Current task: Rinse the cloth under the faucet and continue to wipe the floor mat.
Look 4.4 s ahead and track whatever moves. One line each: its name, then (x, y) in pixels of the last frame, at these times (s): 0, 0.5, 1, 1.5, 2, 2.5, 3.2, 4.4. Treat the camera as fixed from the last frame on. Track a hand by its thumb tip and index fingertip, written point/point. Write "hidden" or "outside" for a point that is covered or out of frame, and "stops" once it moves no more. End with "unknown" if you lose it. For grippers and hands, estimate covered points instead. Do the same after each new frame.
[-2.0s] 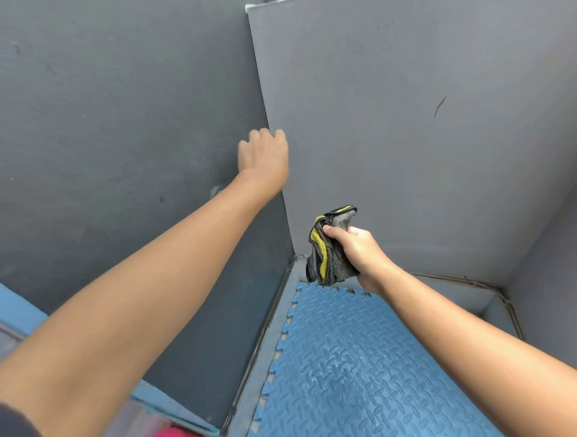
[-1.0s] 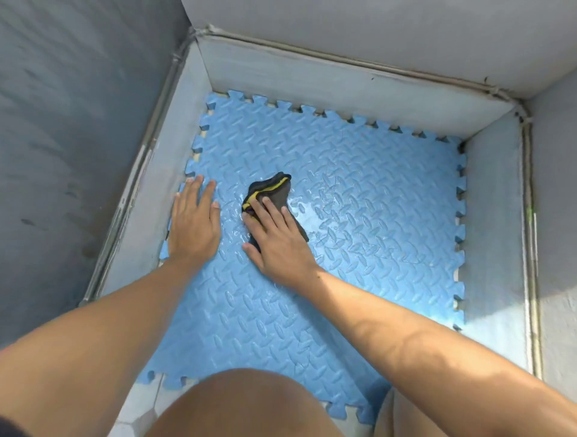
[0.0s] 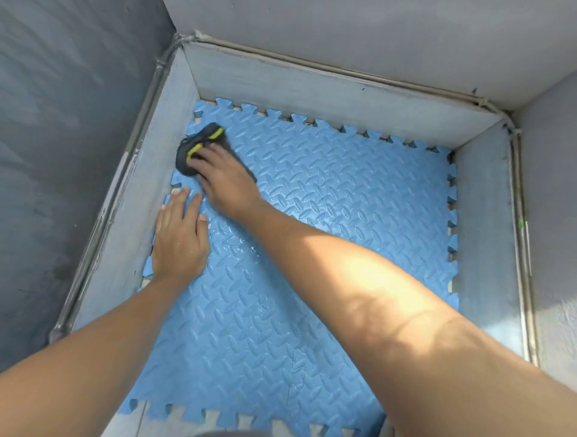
black and yellow cloth: (202, 149) (394, 151) (260, 249) (407, 162) (205, 122) (436, 157) (287, 242) (255, 173)
left hand: (197, 216)/(194, 197) (199, 216)/(195, 195) (199, 217)/(195, 196) (199, 215)/(194, 195) (198, 216)/(195, 196) (199, 216)/(194, 196) (194, 272)/(185, 248) (141, 366)/(139, 341)
right hand: (210, 177)/(205, 165) (405, 170)/(407, 156) (271, 287)/(263, 262) (416, 176)/(421, 167) (201, 151)/(202, 136) (439, 174)/(448, 169) (307, 244)/(296, 229) (251, 196)/(254, 181)

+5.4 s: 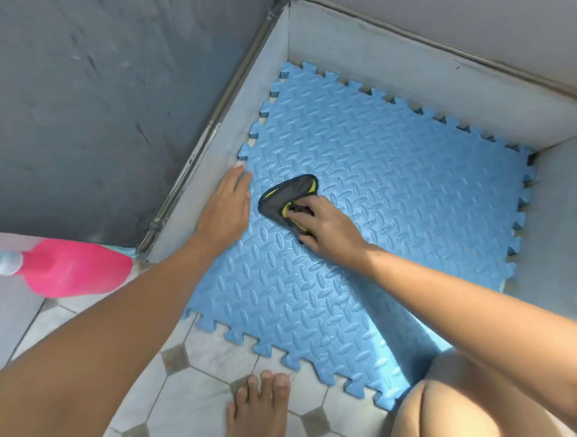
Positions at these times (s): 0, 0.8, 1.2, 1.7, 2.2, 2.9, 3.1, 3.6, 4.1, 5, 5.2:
black and yellow cloth: (288, 200) (465, 159) (331, 283) (488, 259) (424, 384) (428, 409) (484, 294) (376, 336) (433, 151) (448, 201) (361, 309)
left hand: (243, 193)/(244, 174) (238, 197)/(243, 177) (238, 196)/(244, 176) (308, 254)/(300, 212) (307, 252)/(297, 208) (307, 253)/(296, 210) (307, 253)/(297, 211) (301, 245)/(296, 210) stops
right hand: (301, 233)/(290, 212) (464, 180)/(478, 174) (331, 301)/(326, 288) (470, 258)/(477, 244) (430, 355)/(422, 337) (445, 404)/(431, 382) (482, 288)/(483, 270) (357, 303)/(352, 289) (394, 163)/(398, 152) (429, 227)/(432, 210) (365, 316)/(354, 300)

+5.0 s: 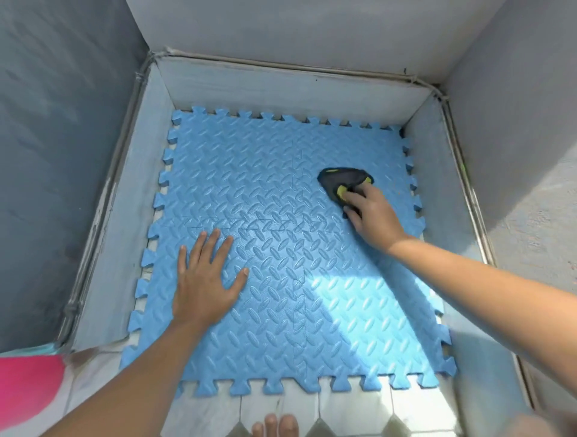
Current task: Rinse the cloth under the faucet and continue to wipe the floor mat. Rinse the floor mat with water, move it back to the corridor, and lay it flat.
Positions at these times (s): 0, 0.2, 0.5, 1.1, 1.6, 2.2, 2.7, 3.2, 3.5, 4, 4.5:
black and yellow cloth: (343, 184) (297, 294) (361, 192) (258, 337) (328, 198) (146, 394) outside outside stops
blue foam floor mat: (290, 232) (290, 232) (290, 232) (290, 232) (290, 232) (290, 232) (290, 232) (309, 249) (306, 260) (305, 256) (175, 278)
left hand: (243, 269)/(227, 238) (243, 268)/(227, 237) (201, 297)/(182, 270) (177, 320)/(163, 291) (178, 320)/(163, 291) (162, 380)/(147, 342) outside (162, 341)/(126, 346) (152, 336)/(118, 365) (115, 250)/(108, 277) outside
right hand: (349, 211)/(345, 197) (324, 310)/(310, 300) (375, 197)/(372, 186) (295, 332)/(279, 323) (317, 217)/(322, 203) (167, 370)/(152, 356) (170, 343)/(166, 341) (209, 312)/(207, 316) (219, 278)/(216, 284) (247, 220)/(244, 229) unknown

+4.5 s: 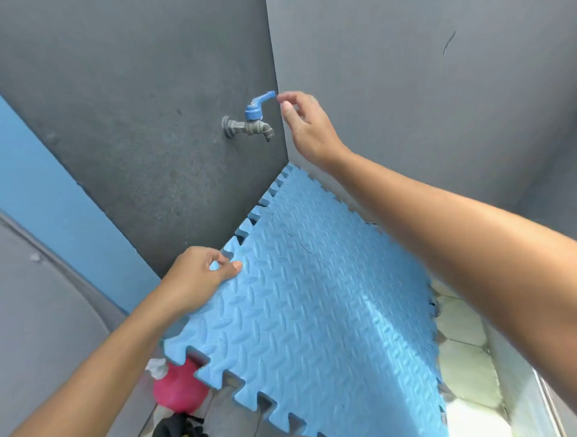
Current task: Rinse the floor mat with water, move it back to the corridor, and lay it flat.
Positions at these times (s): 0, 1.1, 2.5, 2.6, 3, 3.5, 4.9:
blue foam floor mat: (320, 311) (287, 283) (294, 283) (295, 285) (289, 280) (287, 276) (314, 287)
left hand: (242, 261)/(231, 278) (221, 221)/(214, 238) (241, 224)/(217, 245) (247, 230)/(215, 243) (245, 224)/(218, 219) (248, 224)/(225, 221) (251, 223)/(230, 229)
right hand: (290, 107)/(279, 105) (292, 162)/(302, 152) (345, 319)/(362, 307) (348, 299)/(363, 289) (273, 173)/(283, 164) (366, 244)/(370, 251) (318, 75)/(307, 121)

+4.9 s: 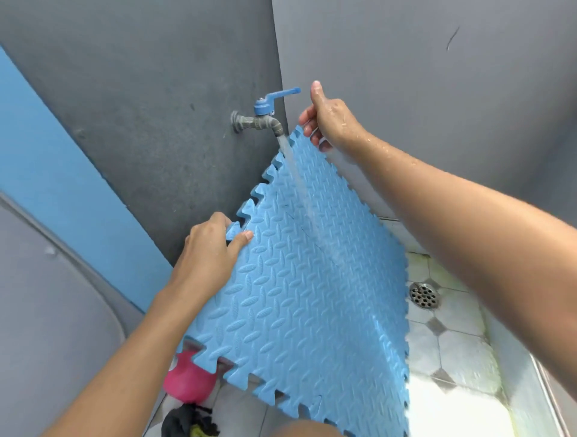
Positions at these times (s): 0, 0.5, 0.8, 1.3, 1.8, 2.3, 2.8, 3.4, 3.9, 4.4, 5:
black and yellow cloth: (189, 423) (189, 423) (189, 423) (189, 423) (189, 423) (189, 423) (189, 423) (189, 423) (189, 423) (189, 423) (172, 436)
blue foam floor mat: (311, 288) (298, 269) (291, 229) (54, 139) hidden hidden hidden hidden outside stops
left hand: (250, 228)/(230, 234) (247, 227)/(228, 226) (259, 211)/(241, 213) unknown
right hand: (314, 85)/(303, 128) (277, 84)/(282, 101) (308, 114)/(300, 124) (360, 26)/(320, 44) unknown

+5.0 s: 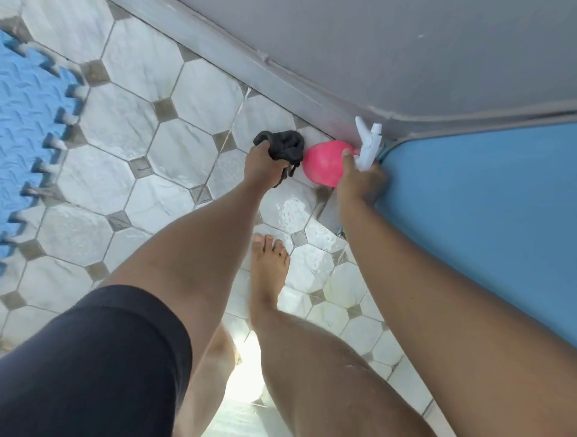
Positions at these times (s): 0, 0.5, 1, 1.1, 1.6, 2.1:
black and yellow cloth: (283, 149) (95, 206) hidden hidden hidden hidden
pink spray bottle: (332, 161) (266, 165) hidden hidden hidden hidden
right hand: (347, 152)/(351, 159) (296, 165)/(321, 219) unknown

